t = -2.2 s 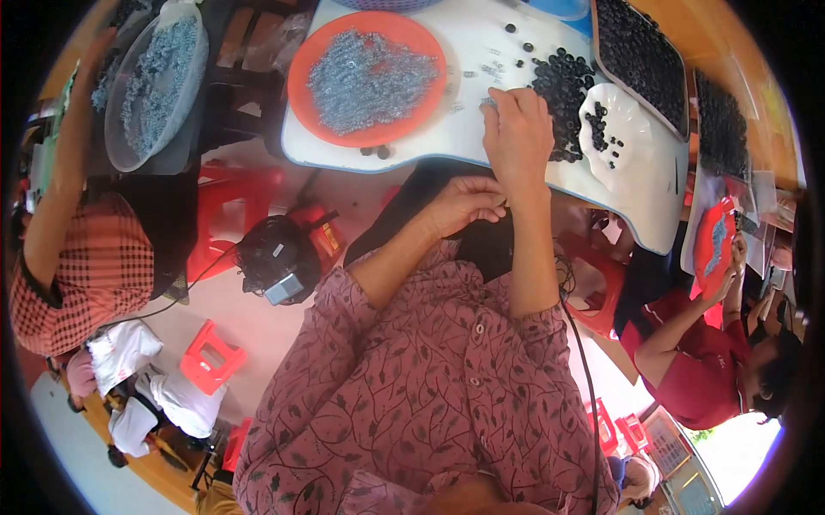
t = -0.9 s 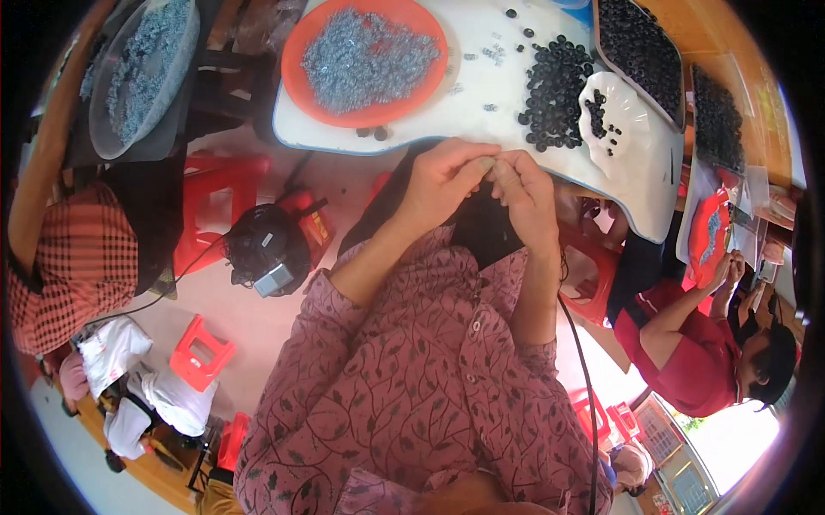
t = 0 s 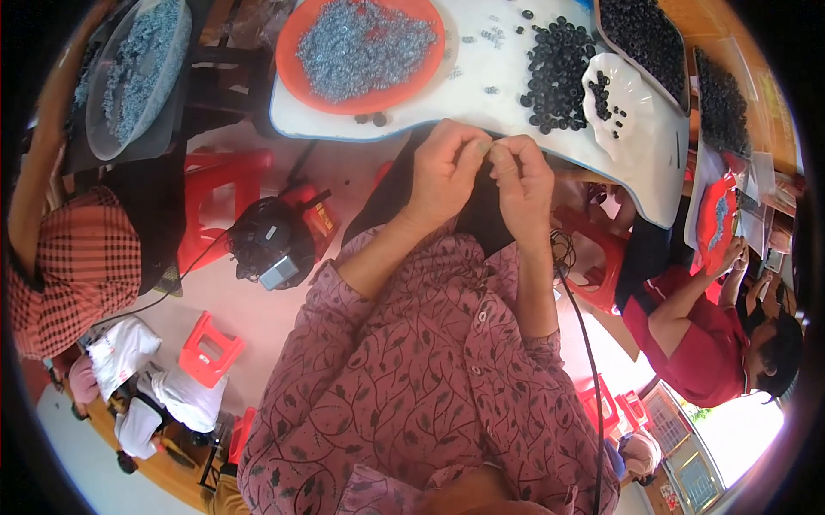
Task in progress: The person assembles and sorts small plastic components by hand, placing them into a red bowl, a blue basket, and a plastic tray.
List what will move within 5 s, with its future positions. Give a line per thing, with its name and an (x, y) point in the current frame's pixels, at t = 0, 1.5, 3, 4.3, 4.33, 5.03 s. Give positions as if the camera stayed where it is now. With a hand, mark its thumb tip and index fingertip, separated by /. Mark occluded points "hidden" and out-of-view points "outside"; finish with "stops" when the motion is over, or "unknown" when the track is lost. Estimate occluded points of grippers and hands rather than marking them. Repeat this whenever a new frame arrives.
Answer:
left hand: (483, 144)/(483, 142) (483, 134)/(487, 150) (485, 157)/(494, 141) (467, 136)/(482, 139) stops
right hand: (496, 149)/(497, 151) (492, 150)/(493, 145) (501, 151)/(487, 158) (499, 146)/(504, 140) stops

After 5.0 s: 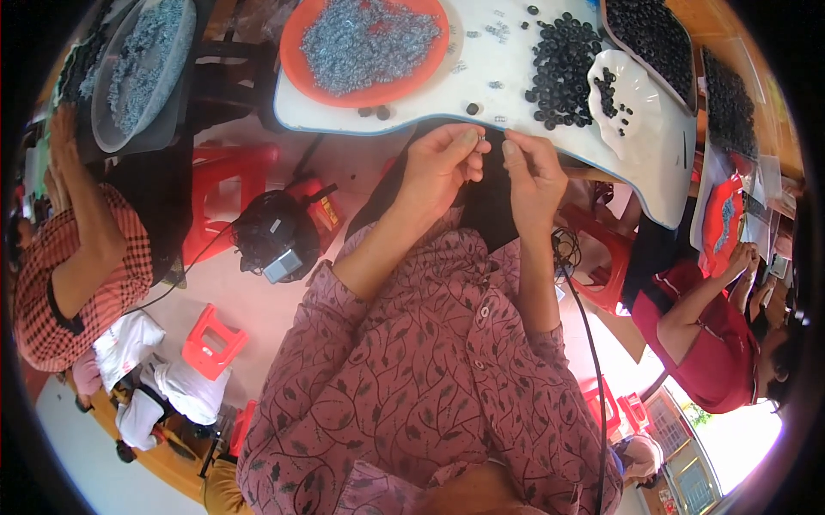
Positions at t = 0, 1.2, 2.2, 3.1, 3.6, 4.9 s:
round black plastic cap: (472, 108) (472, 108) (472, 108) (472, 108) (475, 117) (501, 158)
left hand: (468, 132)/(480, 129) (480, 143)/(485, 141) (474, 138)/(484, 133) (469, 121)/(465, 105) (472, 121)/(471, 105) (492, 156)/(507, 146)
right hand: (508, 145)/(509, 135) (529, 170)/(521, 173) (526, 190)/(535, 180) (499, 156)/(503, 148) (504, 157)/(508, 150) (509, 161)/(512, 159)

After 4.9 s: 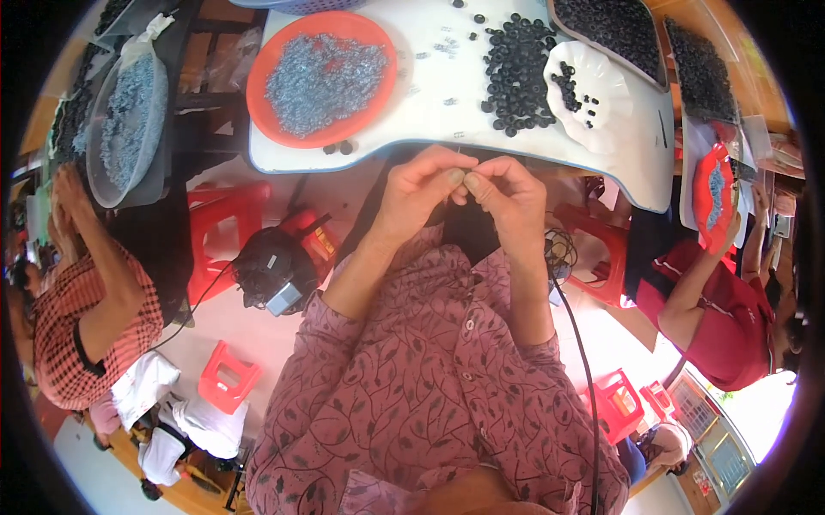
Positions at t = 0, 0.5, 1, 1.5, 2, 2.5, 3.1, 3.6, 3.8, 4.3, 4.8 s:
small black plastic insert: hidden (590, 122) (590, 118) (590, 114) (480, 159) (476, 163) (478, 164) (474, 169) (470, 169) (467, 170) (463, 171)
left hand: (456, 173)/(470, 161) (459, 172)/(472, 162) (457, 172)/(470, 161) (447, 160)/(465, 152) (453, 162)/(467, 153) (461, 164)/(473, 154) (464, 168)/(474, 158) (446, 157)/(464, 148) (447, 159)/(464, 149) (451, 162)/(466, 153) (452, 164)/(467, 152)
right hand: (473, 176)/(475, 173) (476, 175)/(478, 174) (594, 128)/(600, 125) (591, 125)/(595, 121) (491, 166)/(491, 149) (485, 169)/(494, 144) (484, 169)/(482, 156) (480, 175)/(484, 160) (478, 176)/(481, 162) stops

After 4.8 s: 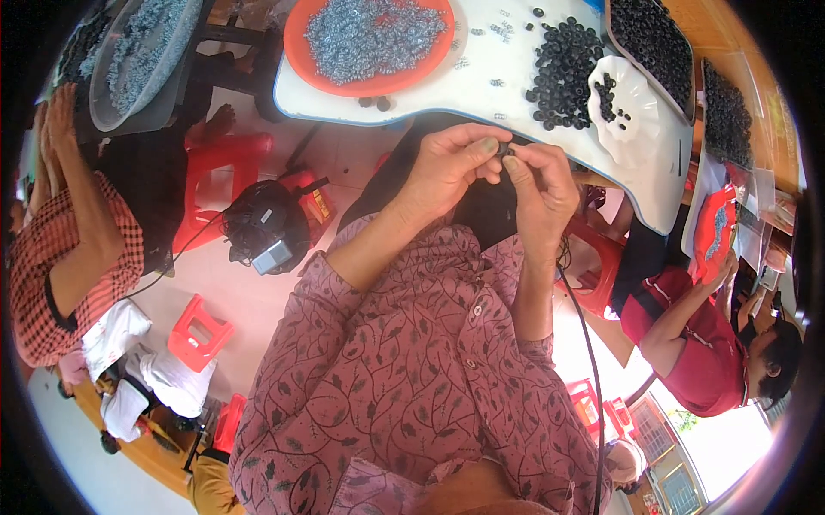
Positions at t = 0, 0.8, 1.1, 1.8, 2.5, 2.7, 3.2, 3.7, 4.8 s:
round black plastic cap: (503, 151) (502, 158) (499, 161) (493, 155) (487, 150) (484, 147) (490, 149) (498, 150) (512, 163)
left hand: (490, 144)/(505, 136) (492, 147)/(504, 144) (491, 153)/(501, 142) (491, 156)/(496, 146) (477, 142)/(491, 138) (473, 137)/(489, 134) (476, 135)/(494, 133) (487, 138)/(499, 134) (513, 177)/(514, 149)
right hand: (510, 159)/(516, 149) (513, 164)/(519, 157) (507, 166)/(512, 160) (495, 169)/(503, 163) (514, 165)/(516, 156) (511, 166)/(512, 154) (513, 164)/(512, 150) (518, 166)/(519, 153) (522, 171)/(522, 158)

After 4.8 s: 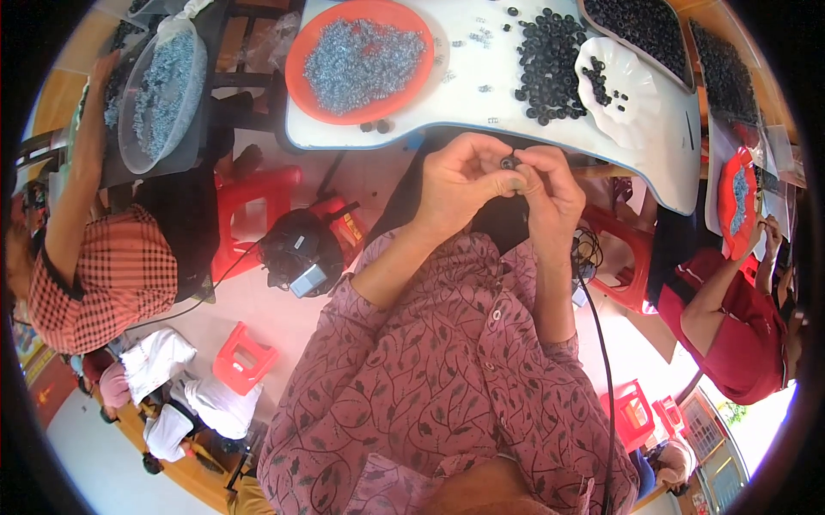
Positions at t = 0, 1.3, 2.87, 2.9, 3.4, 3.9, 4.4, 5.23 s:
left hand: (512, 175)/(508, 148) (513, 169)/(518, 146) (499, 159)/(511, 146) (499, 159)/(510, 146) (494, 150)/(512, 146) (493, 150)/(512, 173) (495, 154)/(512, 174) (493, 152)/(511, 166)
right hand: (520, 168)/(519, 156) (527, 164)/(524, 157) (507, 171)/(516, 158) (508, 171)/(516, 157) (509, 169)/(519, 154) (504, 173)/(517, 162) stops

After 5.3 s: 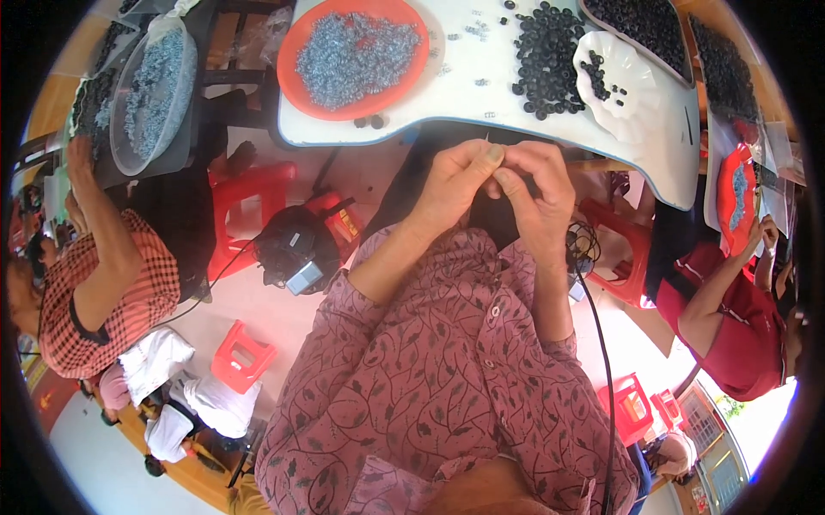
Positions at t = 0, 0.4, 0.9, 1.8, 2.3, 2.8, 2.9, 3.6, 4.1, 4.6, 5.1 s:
round black plastic cap: hidden hidden hidden hidden hidden hidden (506, 88) (506, 88) (506, 88) (496, 89) (500, 149)
left hand: (491, 148)/(509, 162) (498, 150)/(505, 162) (488, 143)/(506, 155) (493, 150)/(499, 161) (493, 134)/(498, 142) outside outside (500, 85)/(500, 75) (504, 96)/(508, 82) (496, 86)/(506, 82) (495, 144)/(506, 138)
right hand: (502, 171)/(507, 151) (507, 167)/(511, 152) (514, 165)/(516, 152) (512, 161)/(519, 158) (517, 163)/(523, 159) (476, 158)/(490, 150) (470, 147)/(481, 143) (477, 112)/(462, 109) (461, 130)/(461, 128) (492, 168)/(491, 162) (514, 154)/(514, 132)

